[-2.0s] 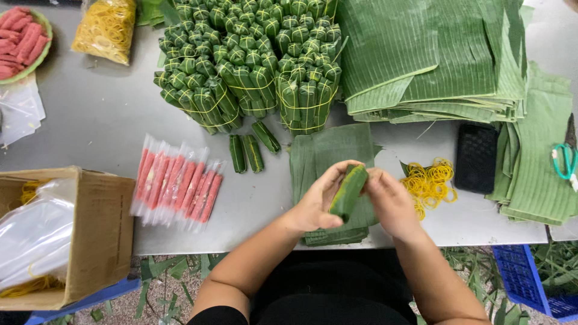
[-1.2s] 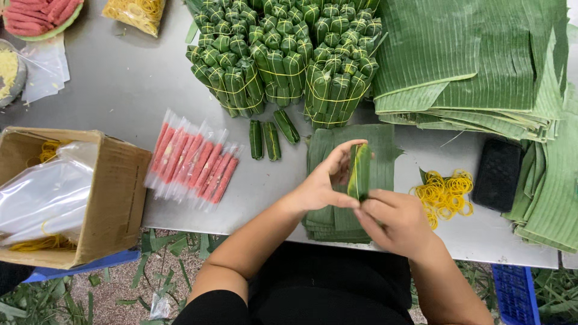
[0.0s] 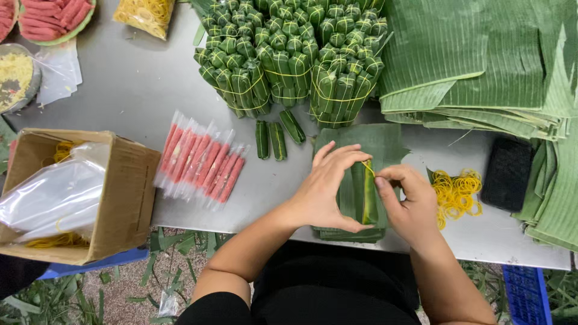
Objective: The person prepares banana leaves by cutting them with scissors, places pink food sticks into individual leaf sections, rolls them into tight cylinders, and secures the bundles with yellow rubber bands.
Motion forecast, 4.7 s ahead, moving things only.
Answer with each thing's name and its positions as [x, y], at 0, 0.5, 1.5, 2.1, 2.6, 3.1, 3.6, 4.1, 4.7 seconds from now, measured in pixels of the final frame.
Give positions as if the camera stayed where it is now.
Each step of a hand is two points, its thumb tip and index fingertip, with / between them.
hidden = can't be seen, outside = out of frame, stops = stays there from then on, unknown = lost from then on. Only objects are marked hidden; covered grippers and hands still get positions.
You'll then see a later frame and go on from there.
banana leaf roll: [365, 191] [356, 175] [349, 184] [367, 197] [297, 175] [270, 144] [271, 139] stops
bunch of large banana leaves: [461, 54] [461, 54] [461, 54] [461, 54] [461, 54] [456, 49] [455, 51] [463, 46] [458, 40]
yellow rubber band: [368, 170] [357, 175] [346, 185] [358, 196] hidden hidden hidden hidden hidden
left hand: [367, 227]/[365, 157] [359, 211]/[355, 143] [370, 208]/[331, 156] [367, 233]/[374, 160] [301, 208]/[295, 147] [275, 165]/[274, 136] [361, 162]/[364, 133] [400, 113]/[377, 83] [412, 75]/[401, 71]
right hand: [379, 179]/[380, 174] [365, 216]/[365, 209] [438, 193]/[389, 164] [380, 206]/[364, 180] [378, 134]/[378, 125] [430, 73]/[433, 71] [426, 90]/[430, 84] outside outside

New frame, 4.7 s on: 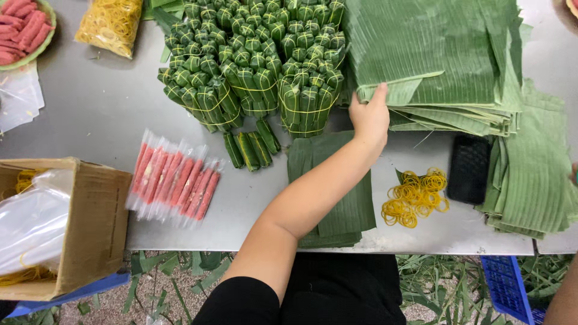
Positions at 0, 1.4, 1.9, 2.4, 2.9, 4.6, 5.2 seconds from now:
teal-handled scissors: hidden [452, 146] [443, 134] [461, 142] [551, 182] hidden [551, 193]
bunch of large banana leaves: [423, 50] [414, 47] [416, 48] [417, 53] [408, 41] [511, 30] [560, 47]
left hand: [383, 82]/[373, 78] [399, 94]/[412, 60] [404, 100]/[418, 73] [414, 122]/[409, 72] [397, 92]/[384, 54] [367, 93]/[363, 87] [379, 145]/[363, 113]
right hand: [559, 160]/[562, 162] [477, 131]/[417, 154] [455, 110]/[414, 140] [467, 136]/[451, 160] [529, 152]/[553, 137] [523, 21]/[516, 4] [526, 62]/[532, 54]

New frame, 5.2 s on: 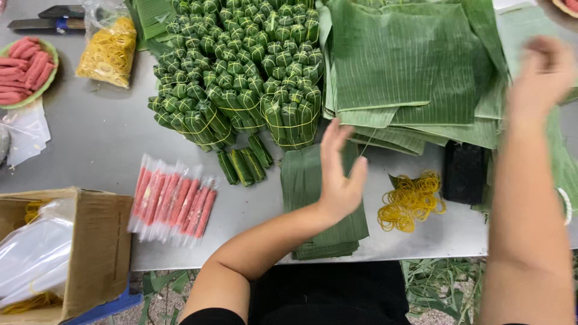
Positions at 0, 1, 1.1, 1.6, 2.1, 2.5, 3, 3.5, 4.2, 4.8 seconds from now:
bunch of large banana leaves: [537, 45] [546, 52] [533, 48] [407, 85] [410, 84] [354, 122] stops
pale banana leaf wrapper: hidden hidden hidden [380, 93] [310, 93] [337, 122] [336, 181] [334, 216] [319, 225] [319, 225]
dark green banana leaf piece: hidden hidden hidden hidden [394, 93] [394, 93] [394, 93] [394, 93] [384, 101] [374, 130]
left hand: [361, 153]/[342, 124] [395, 154]/[403, 90] [430, 134]/[406, 77] [361, 102]/[328, 74] [307, 76]/[294, 48] [313, 153]/[318, 141] [314, 188]/[327, 185] outside [294, 190]/[303, 176] [361, 105]/[366, 104]
right hand: [505, 61]/[511, 54] outside outside [436, 110]/[467, 86] [475, 86]/[472, 71] [359, 147]/[360, 130] [356, 187]/[350, 178] [360, 203]/[361, 202] [394, 144]/[392, 159] [360, 174]/[359, 190]

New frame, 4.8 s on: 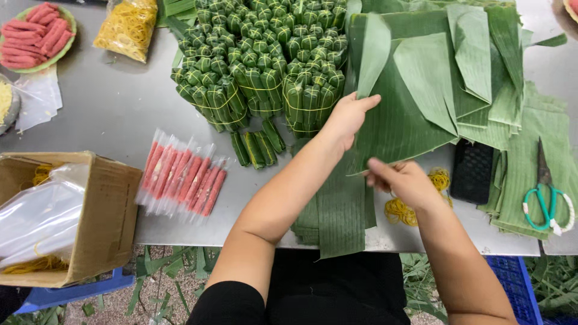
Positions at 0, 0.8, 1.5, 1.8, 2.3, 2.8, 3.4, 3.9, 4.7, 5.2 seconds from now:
pink food stick in plastic sleeve: [213, 192] [213, 192] [213, 192] [213, 192] [213, 192] [213, 192] [213, 192] [213, 192] [213, 192] [237, 185]
bunch of large banana leaves: [461, 77] [425, 75] [420, 77] stops
pale banana leaf wrapper: [342, 206] [342, 206] [342, 206] [342, 206] [342, 206] [342, 206] [342, 206] [340, 190] [334, 145] [334, 145]
dark green banana leaf piece: [402, 104] [128, 64] [344, 163] [225, 107] [288, 141] [365, 205] [343, 244] [375, 188] [331, 180] [332, 184]
left hand: [378, 94]/[382, 93] [174, 60]/[181, 37] [326, 160]/[335, 164] [248, 130]/[265, 130] [299, 146]/[307, 147] [351, 208]/[359, 205] [351, 247]/[349, 238] [314, 255]/[332, 216] [304, 245]/[310, 229] [242, 190]/[235, 182]
right hand: [373, 161]/[370, 178] [474, 101]/[460, 104] [375, 161]/[377, 144] [448, 159]/[449, 147] [484, 187]/[450, 214] [387, 184]/[384, 173] [352, 215]/[372, 224] [410, 202]/[407, 191] [328, 217]/[316, 203] [318, 222]/[317, 202]

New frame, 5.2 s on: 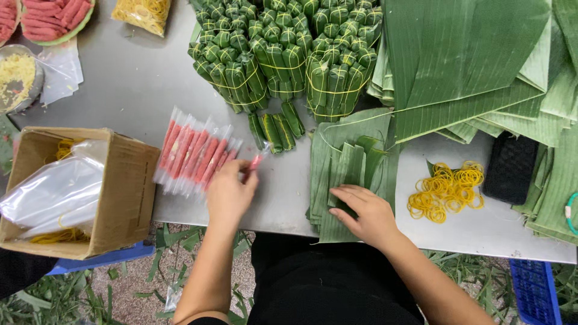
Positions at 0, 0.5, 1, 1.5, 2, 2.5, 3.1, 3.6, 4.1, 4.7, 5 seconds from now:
pink food stick in plastic sleeve: [251, 168] [346, 189] [351, 191] hidden hidden hidden hidden hidden hidden hidden hidden
pale banana leaf wrapper: [355, 131] [355, 131] [355, 131] [355, 131] [355, 131] [357, 150] [357, 152] [357, 152] [356, 151] [353, 151] [354, 186]
dark green banana leaf piece: [350, 172] [353, 172] [355, 172] [351, 170] [357, 162] [349, 185] [358, 175] [356, 166] hidden hidden hidden
left hand: [256, 174]/[250, 165] [325, 181]/[331, 177] [339, 190]/[331, 188] [348, 196]/[348, 186] [351, 179]/[351, 171] [332, 231]/[346, 224] [348, 190]/[346, 171] [348, 180]/[345, 169] [352, 158]/[350, 149] [347, 161]/[348, 142] [358, 191]/[360, 167]
right hand: [334, 210]/[334, 190] [363, 201]/[361, 206] [365, 197]/[377, 200] [360, 199]/[358, 186] [360, 182]/[363, 172] [354, 210]/[352, 191] [354, 206]/[357, 188] [354, 189]/[355, 175] [359, 168]/[362, 152] [359, 161]/[360, 142] [372, 175]/[364, 154]

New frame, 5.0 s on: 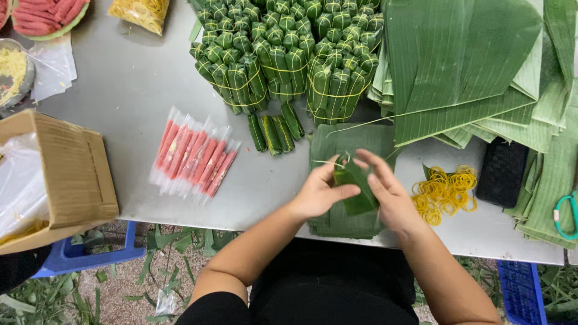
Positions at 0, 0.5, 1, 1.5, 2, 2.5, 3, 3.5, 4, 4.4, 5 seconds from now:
pale banana leaf wrapper: [354, 188] [352, 177] [365, 187] [362, 208] [376, 224] [390, 233] [388, 217] [373, 201] [366, 198] [366, 175] [357, 162]
yellow rubber band: hidden hidden hidden hidden hidden hidden hidden hidden [387, 190] [363, 182] [357, 191]
left hand: [356, 193]/[359, 169] [361, 188]/[360, 161] [367, 213]/[367, 168] [359, 192]/[377, 205] [360, 251]/[386, 194] [382, 261]/[394, 190] [382, 248]/[386, 188] [364, 236]/[377, 174] [353, 223]/[380, 175] [363, 208]/[358, 145] [347, 164]/[357, 149]
right hand: [370, 177]/[362, 156] [350, 210]/[349, 180] [367, 208]/[365, 176] [362, 204]/[362, 188] [394, 196]/[378, 190] [389, 203]/[389, 210] [414, 188]/[403, 186] [477, 172]/[479, 174] [394, 194]/[384, 194] [374, 230]/[370, 219] [361, 216]/[365, 209]

